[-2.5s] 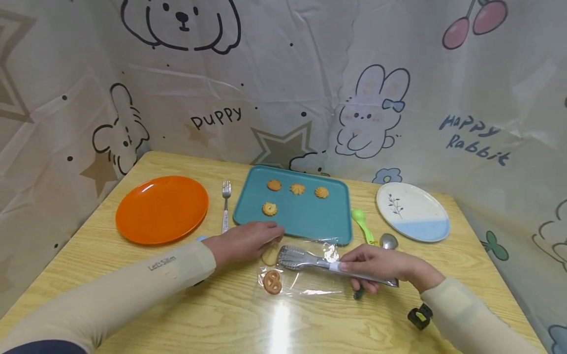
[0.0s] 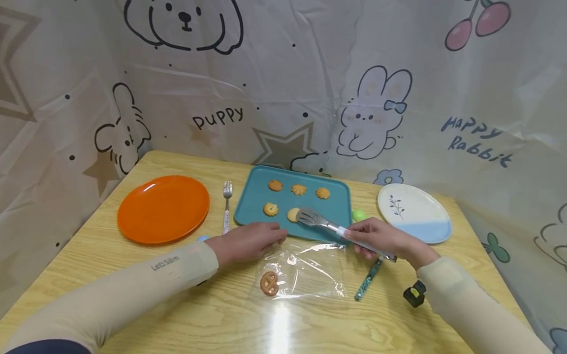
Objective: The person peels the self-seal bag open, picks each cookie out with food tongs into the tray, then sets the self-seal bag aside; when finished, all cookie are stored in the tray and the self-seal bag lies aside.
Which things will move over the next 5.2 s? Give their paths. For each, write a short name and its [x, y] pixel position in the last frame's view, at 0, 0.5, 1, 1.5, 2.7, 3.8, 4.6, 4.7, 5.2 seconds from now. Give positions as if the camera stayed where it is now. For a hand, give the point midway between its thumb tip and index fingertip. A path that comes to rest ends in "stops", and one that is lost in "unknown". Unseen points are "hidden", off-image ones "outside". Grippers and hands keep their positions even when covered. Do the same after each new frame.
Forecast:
metal food tongs: [342, 232] [385, 237] [399, 282] [353, 280] [332, 273] [324, 272] [323, 281] [319, 279] [333, 276]
brown pretzel-shaped cookie: [269, 283] [269, 283] [269, 283] [269, 283] [269, 283] [269, 283] [259, 280] [259, 279] [276, 273]
right hand: [343, 237] [387, 244] [403, 286] [361, 284] [338, 277] [334, 278] [332, 285] [330, 284] [343, 282]

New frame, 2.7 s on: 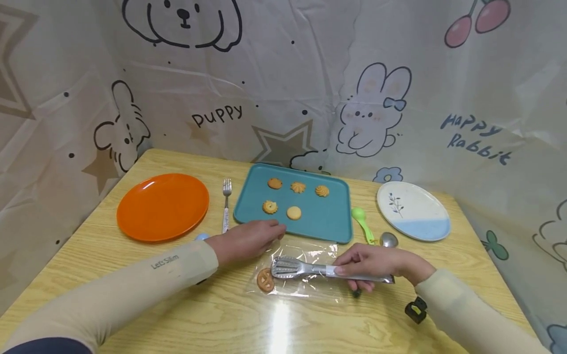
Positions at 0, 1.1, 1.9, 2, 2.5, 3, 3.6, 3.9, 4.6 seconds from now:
metal food tongs: [330, 270] [323, 269] [322, 278] [318, 276] [332, 273] [413, 266] [364, 236] [364, 233] [456, 245]
brown pretzel-shaped cookie: [266, 280] [266, 280] [258, 277] [258, 276] [275, 270] [353, 246] [319, 218] [312, 217] [312, 217]
right hand: [337, 275] [333, 275] [331, 282] [329, 282] [342, 279] [413, 270] [365, 240] [364, 238] [450, 250]

